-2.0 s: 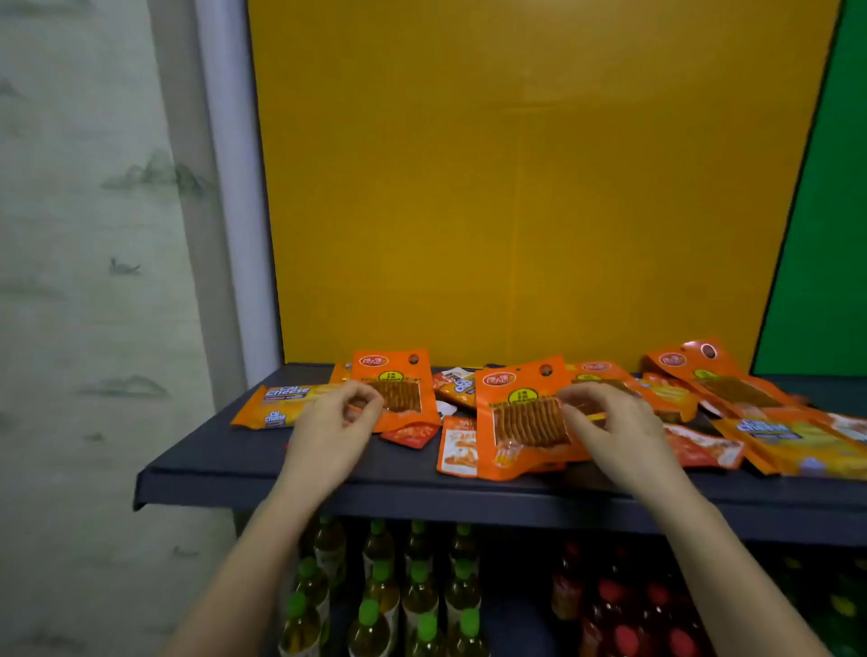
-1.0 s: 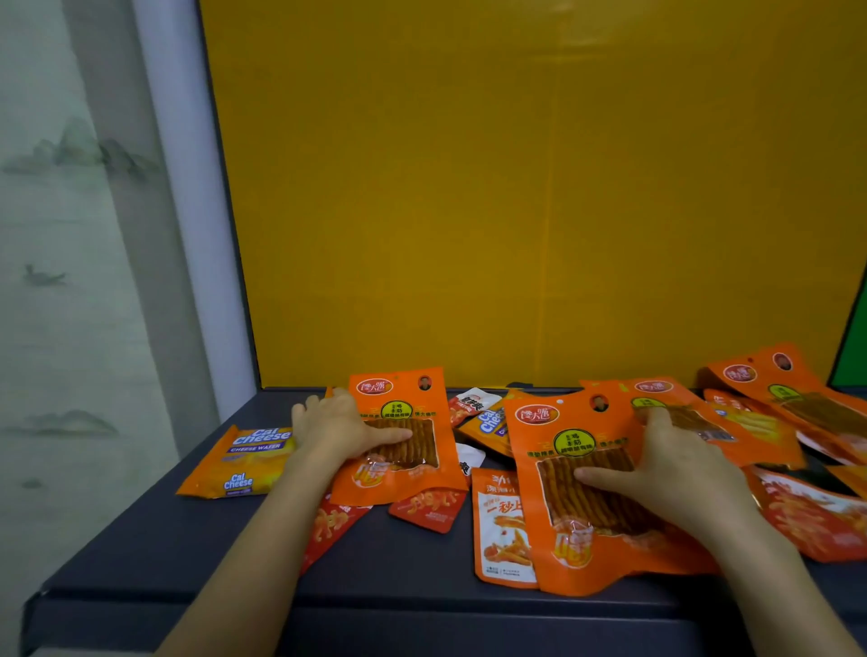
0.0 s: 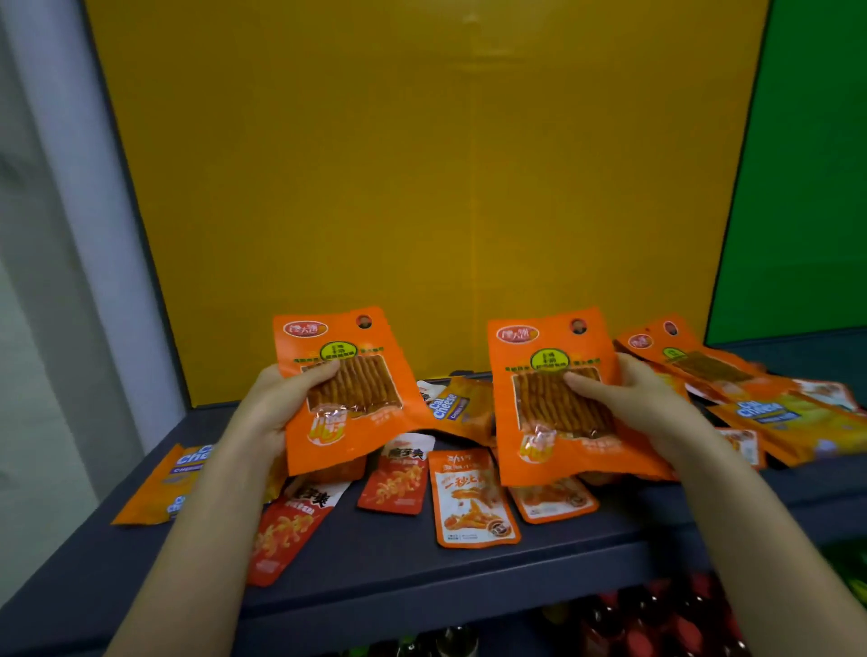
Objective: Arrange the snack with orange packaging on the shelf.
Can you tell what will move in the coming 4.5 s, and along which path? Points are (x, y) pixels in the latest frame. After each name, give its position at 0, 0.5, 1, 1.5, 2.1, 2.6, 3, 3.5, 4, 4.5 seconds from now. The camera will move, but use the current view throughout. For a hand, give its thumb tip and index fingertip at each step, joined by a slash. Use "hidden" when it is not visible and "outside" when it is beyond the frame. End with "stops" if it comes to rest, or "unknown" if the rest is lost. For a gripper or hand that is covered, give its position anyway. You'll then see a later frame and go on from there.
orange spicy strip packet: (347, 385) (548, 389) (842, 430) outside outside (855, 337) (817, 358) (806, 365) (818, 349) (818, 349)
orange spicy strip packet: (565, 400) (845, 444) outside outside outside outside outside outside outside outside
left hand: (345, 363)/(340, 358) (549, 363)/(545, 351) outside/(846, 382) outside outside outside (840, 348)/(828, 345) (828, 341)/(825, 353) (832, 335)/(813, 339) (827, 349)/(809, 351)
right hand: (561, 375)/(571, 363) (856, 414)/(851, 416) outside outside outside outside outside outside outside outside

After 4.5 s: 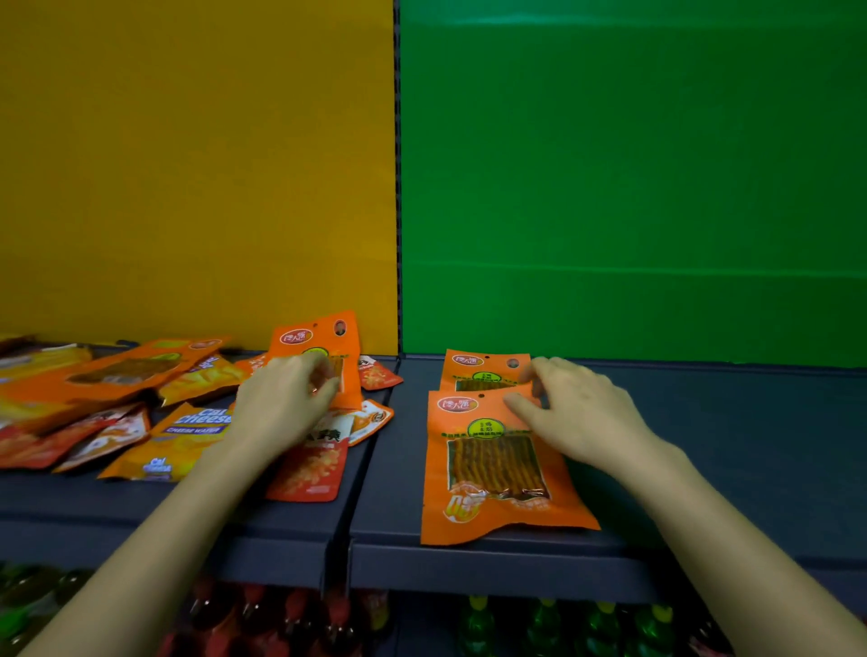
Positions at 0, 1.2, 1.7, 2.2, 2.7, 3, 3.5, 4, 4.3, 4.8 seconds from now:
orange spicy strip packet: (119, 373) (91, 366) (92, 362) (62, 324) (142, 286) (344, 360) (687, 435) (690, 374) (612, 333) (581, 358)
orange spicy strip packet: (317, 360) (310, 368) (312, 362) (329, 324) (463, 314) (745, 438) outside outside (789, 386) (663, 385)
left hand: (336, 368)/(332, 368) (113, 345)/(62, 361) (131, 371)/(109, 365) (93, 334)/(83, 319) (193, 286)/(192, 270) (366, 347)/(375, 325) (662, 420)/(625, 384) (664, 383)/(641, 355) (584, 341)/(576, 322) (556, 363)/(547, 345)
right hand: (498, 385)/(517, 365) (289, 381)/(321, 379) (300, 377)/(329, 369) (323, 326)/(349, 321) (481, 311)/(478, 318) (785, 440)/(779, 449) outside outside (803, 379)/(800, 381) (671, 382)/(678, 388)

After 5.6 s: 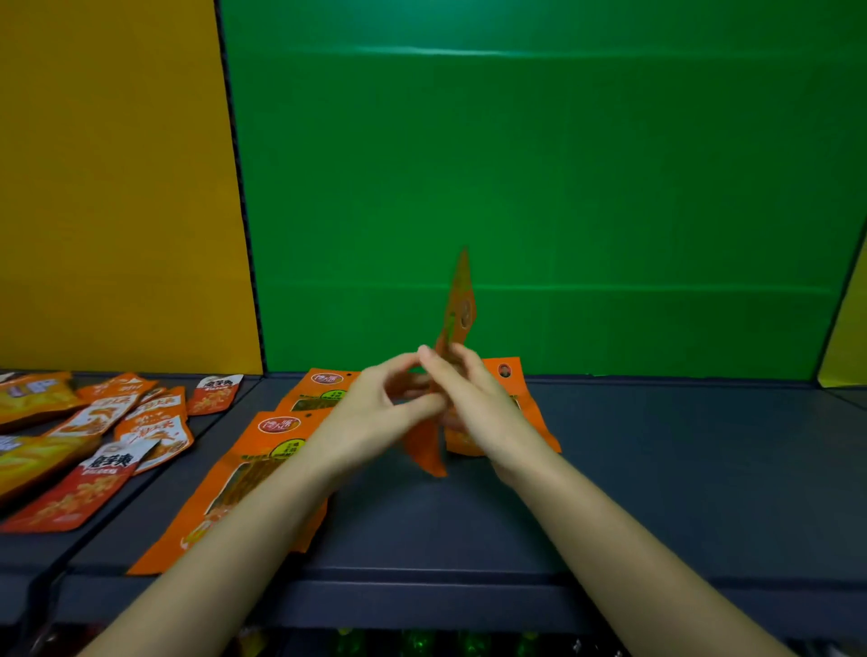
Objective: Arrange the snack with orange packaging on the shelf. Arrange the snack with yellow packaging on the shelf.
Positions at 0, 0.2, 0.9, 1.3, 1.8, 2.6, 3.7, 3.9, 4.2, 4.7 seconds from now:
orange spicy strip packet: (448, 359) (482, 362) (515, 485) (509, 489) stops
left hand: (444, 391)/(456, 357) (473, 389)/(490, 360) (466, 473)/(455, 447) (464, 473)/(456, 469) (209, 494)/(196, 476) unknown
right hand: (413, 344)/(427, 338) (484, 351)/(468, 348) (539, 465)/(556, 459) (535, 471)/(564, 470) (457, 430)/(440, 414) outside outside outside outside outside

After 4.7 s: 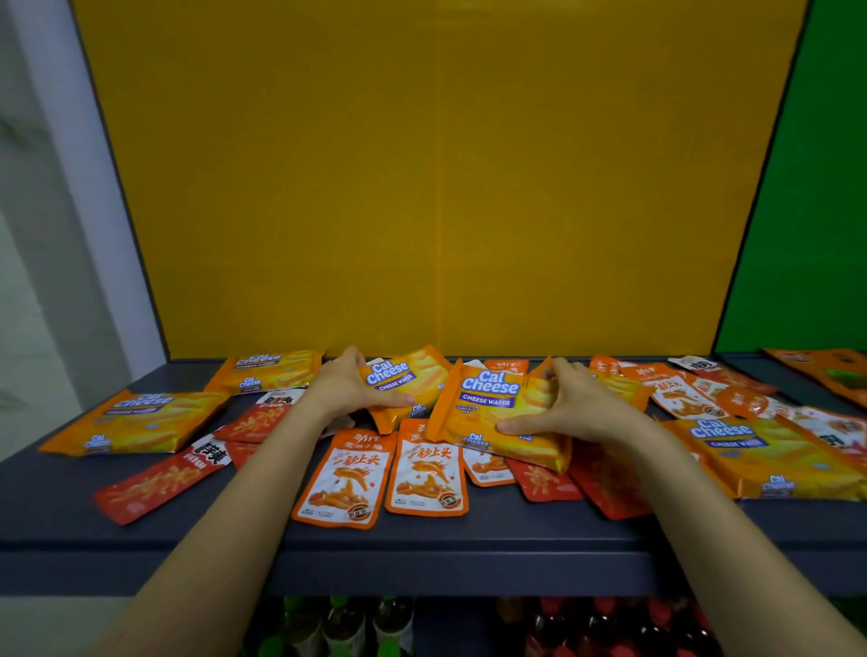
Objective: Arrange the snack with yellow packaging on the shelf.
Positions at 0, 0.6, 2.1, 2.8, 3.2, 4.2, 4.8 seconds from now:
yellow Cal Cheese wafer pack: (405, 385) (410, 368) outside outside outside outside outside
yellow Cal Cheese wafer pack: (504, 413) (513, 401) hidden outside outside outside outside
left hand: (413, 395)/(370, 372) (404, 375)/(394, 363) outside outside outside outside outside
right hand: (495, 423)/(530, 375) (514, 395)/(526, 383) unknown

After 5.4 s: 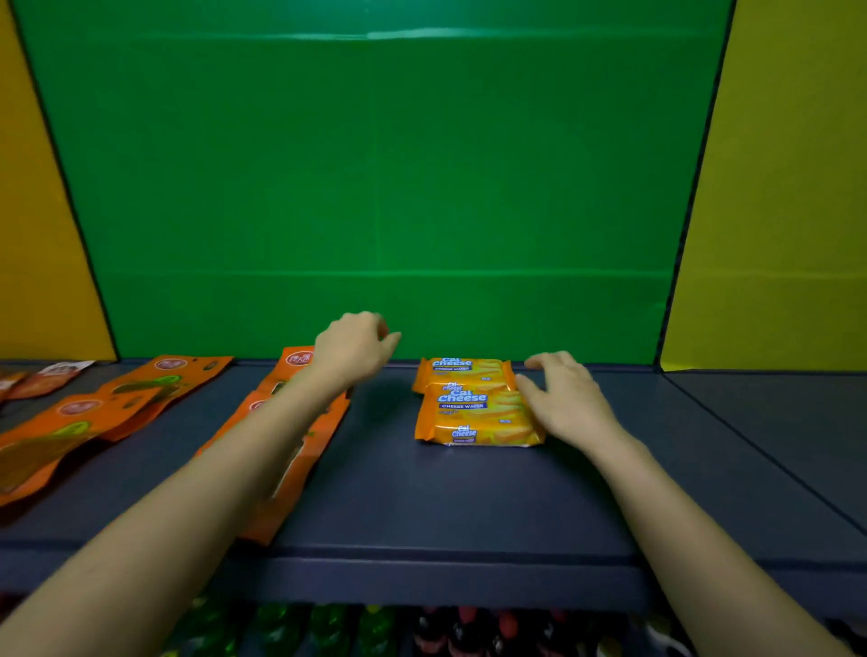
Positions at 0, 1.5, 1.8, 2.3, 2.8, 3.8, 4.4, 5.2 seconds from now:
right hand: (517, 371)/(527, 359) outside outside outside outside outside outside outside

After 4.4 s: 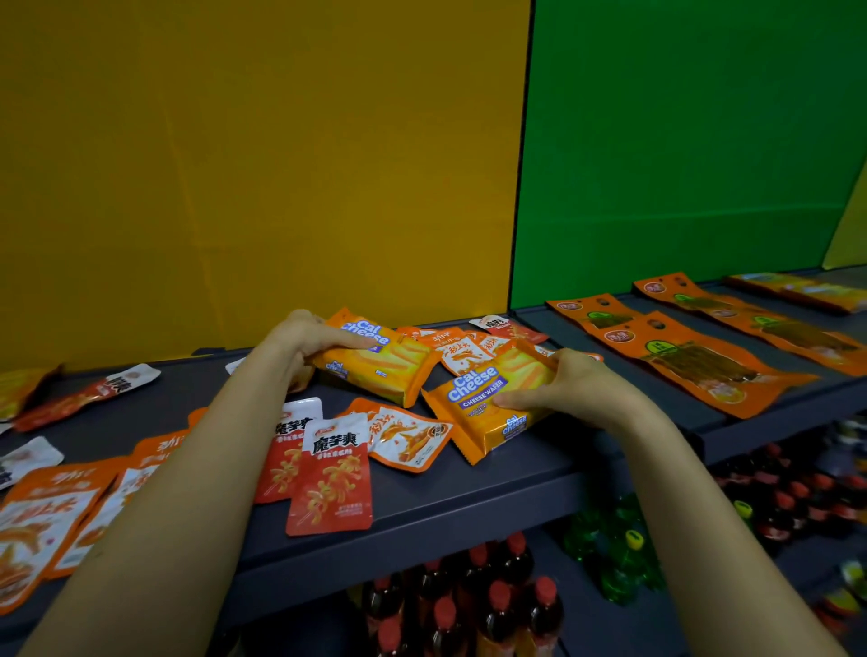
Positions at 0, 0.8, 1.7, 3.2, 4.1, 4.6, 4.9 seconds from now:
yellow Cal Cheese wafer pack: (377, 356) (435, 311) outside outside outside stops
yellow Cal Cheese wafer pack: (496, 398) (726, 385) outside outside outside outside outside
left hand: (376, 340)/(338, 337) (422, 284)/(410, 295) outside outside outside outside outside
right hand: (494, 393)/(533, 369) (745, 376)/(758, 379) outside outside (851, 265)/(849, 265) outside outside

